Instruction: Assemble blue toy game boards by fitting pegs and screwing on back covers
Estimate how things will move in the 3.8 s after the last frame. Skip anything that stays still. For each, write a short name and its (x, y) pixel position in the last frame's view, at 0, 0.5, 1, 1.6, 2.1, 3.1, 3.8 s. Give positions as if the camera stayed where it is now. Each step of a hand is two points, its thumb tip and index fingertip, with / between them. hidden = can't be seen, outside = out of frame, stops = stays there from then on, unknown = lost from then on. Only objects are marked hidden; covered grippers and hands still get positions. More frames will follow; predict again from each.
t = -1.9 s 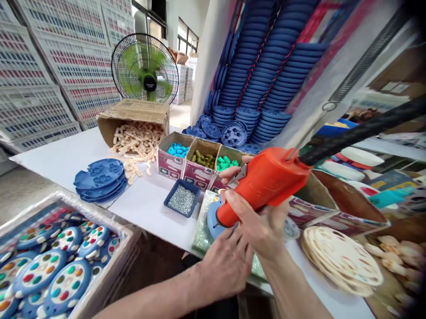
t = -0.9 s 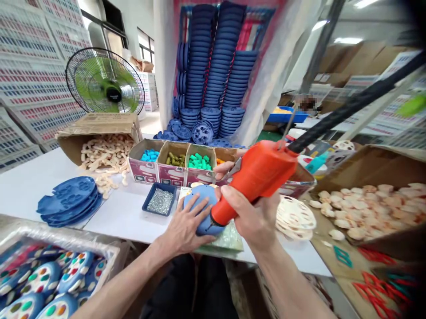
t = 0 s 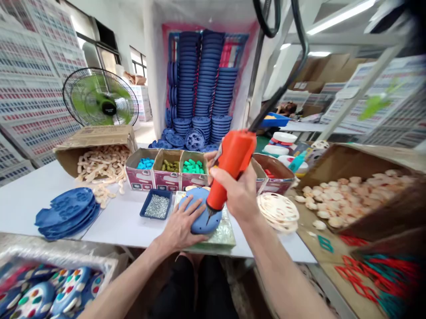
orange electric screwdriver: (230, 167) (237, 114) stops
assembled blue toy with colored pegs: (201, 211) (182, 199) (191, 218) (193, 218) (193, 227) (178, 240) (170, 239)
left hand: (205, 239)/(207, 207) (158, 200)/(176, 193) (168, 229)/(172, 216) (169, 223)/(171, 214) (176, 239)/(174, 208) (160, 213)/(166, 209) (150, 218)/(162, 216)
right hand: (211, 169)/(214, 156) (228, 173)/(231, 158) (202, 225)/(205, 206) (205, 229)/(209, 215) (206, 234)/(209, 216) (197, 233)/(192, 223) (186, 236)/(182, 228)

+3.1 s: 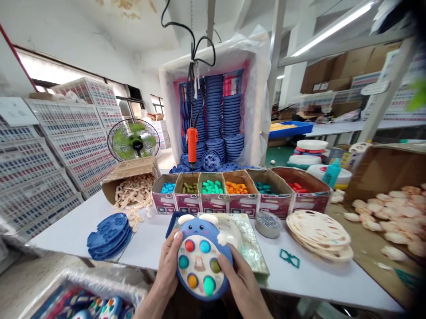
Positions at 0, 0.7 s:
left hand: (184, 231)/(189, 228) (176, 237)/(187, 236)
right hand: (219, 252)/(215, 243) (209, 254)/(205, 248)

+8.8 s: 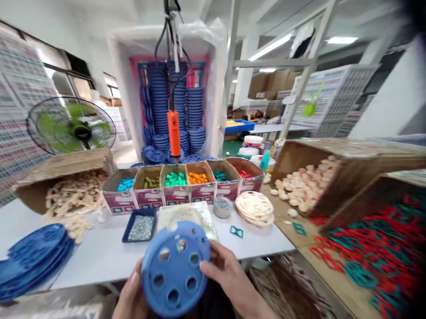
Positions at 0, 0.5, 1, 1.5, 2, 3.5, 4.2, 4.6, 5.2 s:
blue toy front shell with six holes: (176, 269) (201, 288) (200, 283) (199, 277) (198, 265) (180, 265) (189, 286) (190, 296) (190, 270)
cream round faceplate with holes: hidden hidden (253, 203) (244, 222) (213, 267) (183, 268) (191, 293) (191, 305) (188, 274)
left hand: (160, 268)/(162, 253) (188, 269)/(184, 261) unknown
right hand: (200, 264)/(190, 244) (262, 242)/(257, 242) (260, 207)/(261, 214) (264, 220)/(259, 222) (232, 261)/(229, 262) (194, 287)/(206, 244) (202, 263)/(201, 245) (197, 275)/(198, 254) (202, 295)/(195, 269)

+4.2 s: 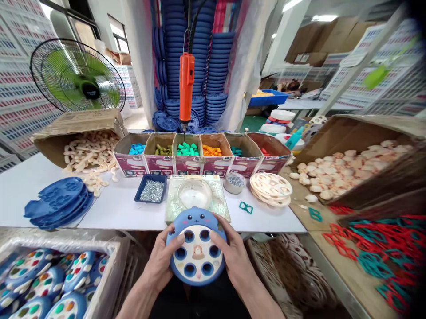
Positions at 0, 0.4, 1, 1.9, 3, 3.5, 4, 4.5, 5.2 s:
blue toy front shell with six holes: (196, 247) (197, 256) (200, 234) (197, 196) (194, 194) (195, 196) (197, 197) (197, 198) (193, 198)
cream round faceplate with holes: (198, 253) (198, 263) (196, 238) hidden hidden hidden hidden hidden hidden
cream curved ear piece: hidden hidden hidden hidden (159, 190) (197, 169) (184, 171) (183, 172) (190, 169)
left hand: (187, 234)/(185, 226) (190, 245)/(189, 236) (176, 220)/(175, 212) (106, 206)/(112, 201) (148, 196)/(150, 203) (200, 216)/(194, 198) (194, 218)/(199, 201) (193, 217)/(200, 201) (209, 186)/(215, 176)
right hand: (212, 231)/(210, 214) (206, 241)/(207, 221) (210, 257)/(202, 233) (190, 214)/(192, 200) (183, 197)/(179, 183) (201, 181)/(200, 178) (196, 171)/(190, 173) (195, 171)/(188, 173) (251, 150)/(245, 149)

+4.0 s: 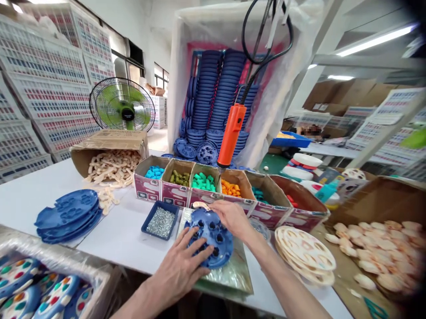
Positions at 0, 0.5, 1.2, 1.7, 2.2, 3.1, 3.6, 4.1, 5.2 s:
red peg: hidden hidden hidden hidden hidden (244, 233) (213, 227) stops
dark teal peg: hidden hidden hidden hidden hidden (220, 317) (189, 267) (205, 249) (219, 238)
left hand: (207, 272)/(215, 250) (206, 270)/(216, 250) (232, 236)/(240, 225) (269, 198)/(266, 193) (271, 197)/(269, 192) outside/(234, 315) (197, 271)/(196, 260) (206, 246)/(211, 244) (187, 235)/(187, 233)
right hand: (214, 208)/(206, 209) (213, 208)/(204, 208) (282, 199)/(273, 195) unknown

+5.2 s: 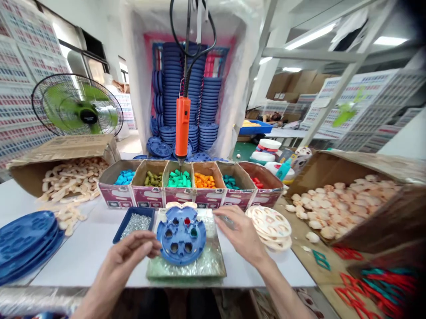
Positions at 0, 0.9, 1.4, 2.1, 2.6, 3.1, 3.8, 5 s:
orange peg: hidden hidden (214, 174) (225, 202) (191, 243) (189, 245) (188, 247) hidden
mint green peg: hidden hidden hidden (175, 166) (155, 213) (156, 253) (162, 260) (175, 247)
left hand: (152, 241)/(155, 238) (184, 182)/(183, 178) (179, 183)/(179, 179) (177, 167)/(181, 167) (159, 222)/(166, 208) (161, 259)/(165, 247) (165, 269)/(168, 257) (148, 280)/(153, 270)
right hand: (217, 217)/(212, 214) (201, 179)/(201, 174) (211, 176)/(209, 172) (223, 209)/(223, 198) (187, 248)/(188, 239) (186, 249)/(187, 244) (185, 253)/(182, 245) (177, 250)/(172, 242)

